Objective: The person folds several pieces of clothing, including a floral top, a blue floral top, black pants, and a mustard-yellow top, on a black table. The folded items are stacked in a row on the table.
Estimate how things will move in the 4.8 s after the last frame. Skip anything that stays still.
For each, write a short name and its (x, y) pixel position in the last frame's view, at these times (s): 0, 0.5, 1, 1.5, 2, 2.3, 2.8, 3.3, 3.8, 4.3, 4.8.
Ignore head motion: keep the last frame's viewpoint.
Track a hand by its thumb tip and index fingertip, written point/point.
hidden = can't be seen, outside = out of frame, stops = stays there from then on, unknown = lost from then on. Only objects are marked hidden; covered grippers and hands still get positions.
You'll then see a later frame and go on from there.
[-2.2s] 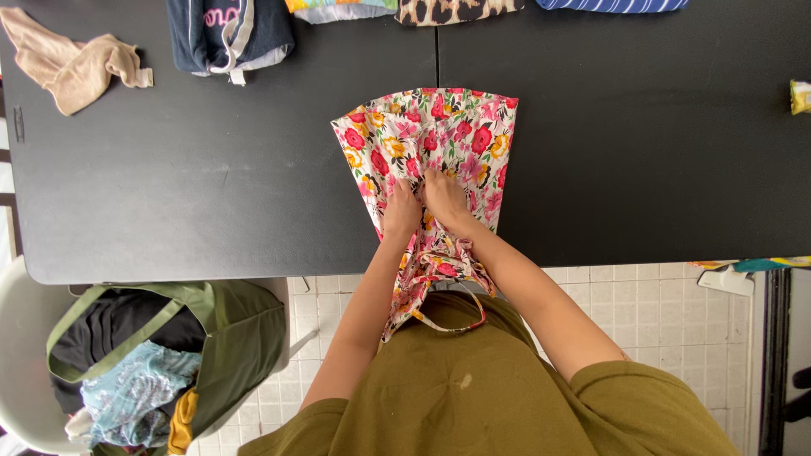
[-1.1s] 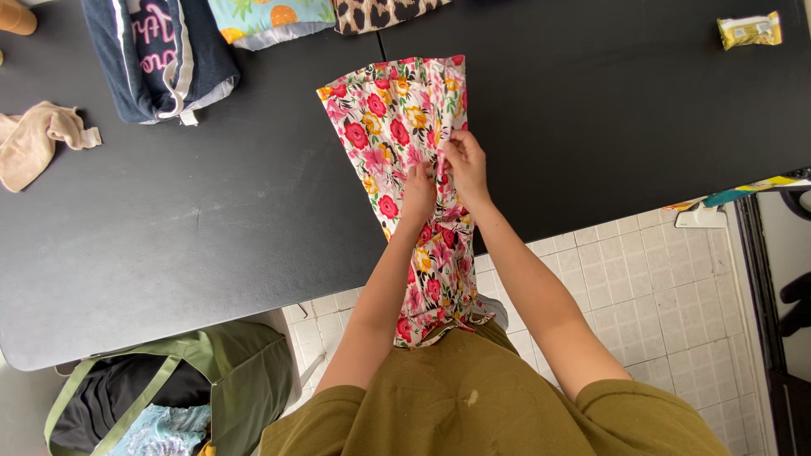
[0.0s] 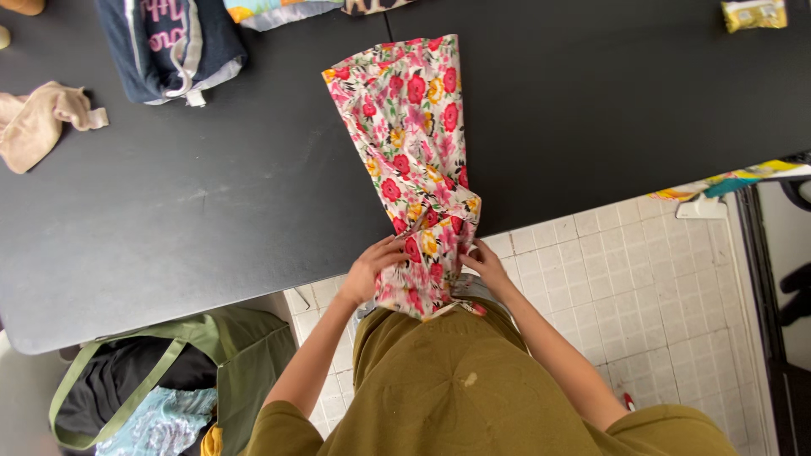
pink floral top: (412, 171) (401, 127) (400, 130) (394, 144) (411, 163) (413, 163) (407, 159) (399, 148) (401, 153) (399, 158) (395, 172)
left hand: (407, 283)/(407, 255) (350, 132)/(348, 138) (361, 121)/(338, 124) (353, 124)/(332, 118) (338, 128)/(346, 136) (364, 131)/(363, 132) (363, 118)/(344, 119) (382, 113)/(359, 91) (429, 152)/(400, 120) (402, 255)/(411, 209) (377, 190)/(388, 187)
right hand: (461, 257)/(463, 242) (466, 125)/(462, 128) (429, 102)/(441, 99) (422, 104)/(435, 95) (468, 108)/(454, 100) (475, 97)/(464, 87) (430, 86)/(434, 101) (412, 75)/(425, 66) (376, 80)/(377, 80) (388, 177)/(378, 141) (412, 170)/(398, 174)

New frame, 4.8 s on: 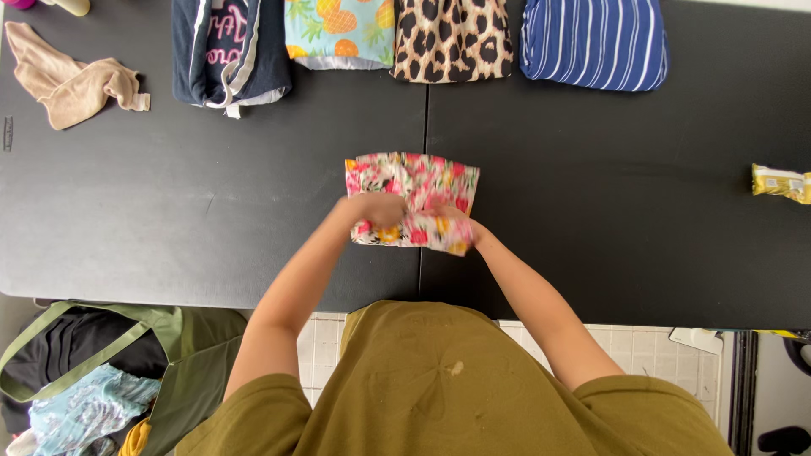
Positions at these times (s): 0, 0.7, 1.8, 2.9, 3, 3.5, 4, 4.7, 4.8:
pink floral top: (413, 203) (417, 201) (424, 192) (435, 179) (456, 162) outside outside outside outside
left hand: (391, 217)/(403, 215) (376, 171)/(365, 181) (372, 162)/(372, 168) (393, 150)/(381, 159) (412, 135)/(399, 145) outside outside outside outside
right hand: (429, 205)/(415, 204) (450, 196)/(461, 201) (472, 165)/(471, 177) (477, 166)/(482, 182) (500, 153)/(502, 170) outside/(684, 10) outside/(644, 13) outside (446, 2)/(444, 2)

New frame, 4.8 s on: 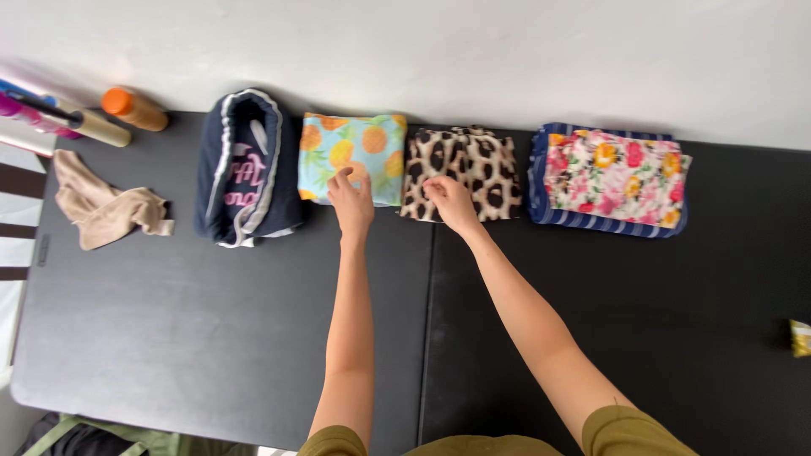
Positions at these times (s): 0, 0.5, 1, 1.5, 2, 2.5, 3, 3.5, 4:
pink floral top: (616, 176) (616, 176) (616, 176) (616, 176) (579, 166) (694, 183) (710, 228) stops
pineapple print garment: (352, 158) (362, 166) (468, 266) (534, 280) (534, 280) (534, 280) (525, 282) (599, 187) (567, 173)
left hand: (368, 176)/(349, 169) (331, 158)/(333, 178) (429, 261)/(432, 257) (497, 232)/(478, 223) (513, 172)/(504, 171) (635, 199)/(618, 174) (477, 260)/(436, 252) (528, 158)/(508, 161) (518, 153)/(494, 159)
right hand: (430, 186)/(429, 182) (387, 155)/(389, 164) (505, 257)/(501, 250) (598, 252)/(599, 247) (588, 186)/(582, 186) (730, 205)/(741, 197) (544, 285)/(541, 286) (627, 173)/(621, 169) (581, 174)/(601, 171)

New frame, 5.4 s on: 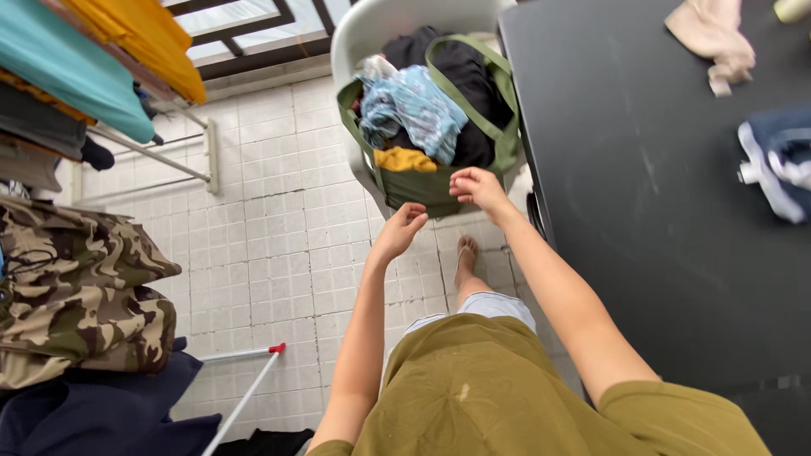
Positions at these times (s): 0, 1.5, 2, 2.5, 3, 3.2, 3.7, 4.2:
light blue floral top: (412, 111) (772, 366) outside outside outside (805, 396) outside outside
left hand: (424, 216)/(421, 209) (756, 244)/(764, 272) (761, 355)/(747, 358) outside/(808, 405) (796, 392)/(756, 385) outside outside outside
right hand: (459, 181)/(454, 178) outside outside outside (791, 430)/(788, 416) (694, 393)/(692, 393) outside outside

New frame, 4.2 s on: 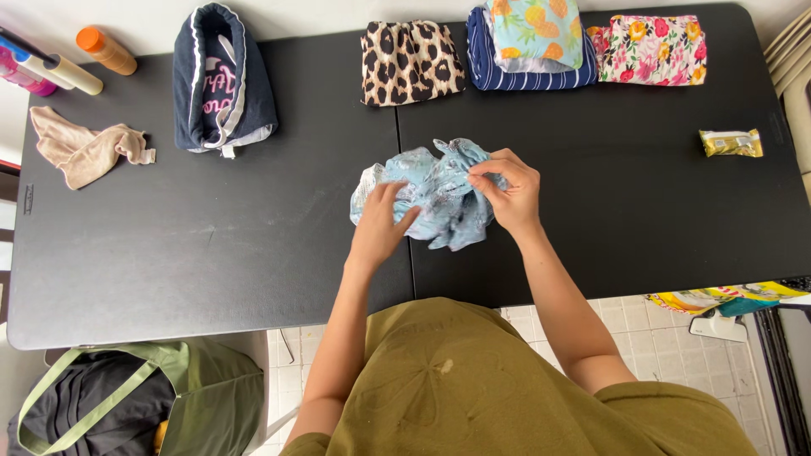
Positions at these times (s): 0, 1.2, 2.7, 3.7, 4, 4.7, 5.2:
light blue floral top: (428, 196) (428, 200) (448, 231) (435, 208) (423, 219) (416, 205) (411, 204)
left hand: (420, 212)/(405, 187) (438, 160)/(445, 163) (396, 237)/(381, 233) (404, 203)/(422, 206) (392, 192)/(399, 196) (397, 184)/(416, 183) (392, 189)/(405, 182)
right hand: (471, 175)/(477, 168) (443, 185)/(449, 185) (504, 197)/(514, 206) (430, 257)/(433, 253) (458, 215)/(463, 214) (451, 226)/(459, 209) (479, 207)/(474, 196)

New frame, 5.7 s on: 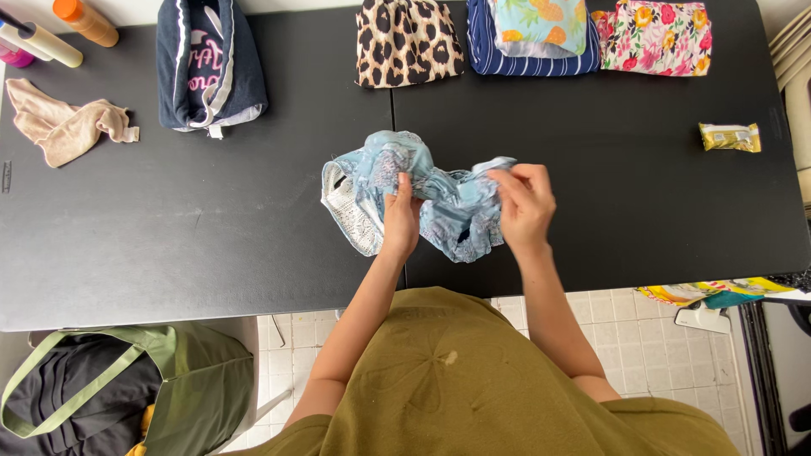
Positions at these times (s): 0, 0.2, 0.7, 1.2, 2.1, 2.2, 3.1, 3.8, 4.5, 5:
light blue floral top: (416, 196) (402, 189) (406, 194) (437, 195) (393, 155) (393, 174) (422, 131) (469, 120) (460, 100) (451, 189)
left hand: (400, 176)/(417, 170) (412, 172)/(428, 180) (416, 180)/(432, 194) (477, 225)/(475, 228) (332, 120)/(373, 114) (348, 140)/(374, 145) (323, 70)/(323, 64) (343, 103)/(349, 84) (334, 79)/(339, 66) (362, 103)/(357, 100)
right hand: (501, 178)/(495, 173) (466, 195)/(452, 192) (478, 216)/(467, 210) (434, 198)/(432, 183) (460, 147)/(447, 141) (447, 152)/(432, 152) (539, 83)/(544, 81) (623, 72)/(611, 66) (559, 75)/(589, 61) (521, 87)/(531, 75)

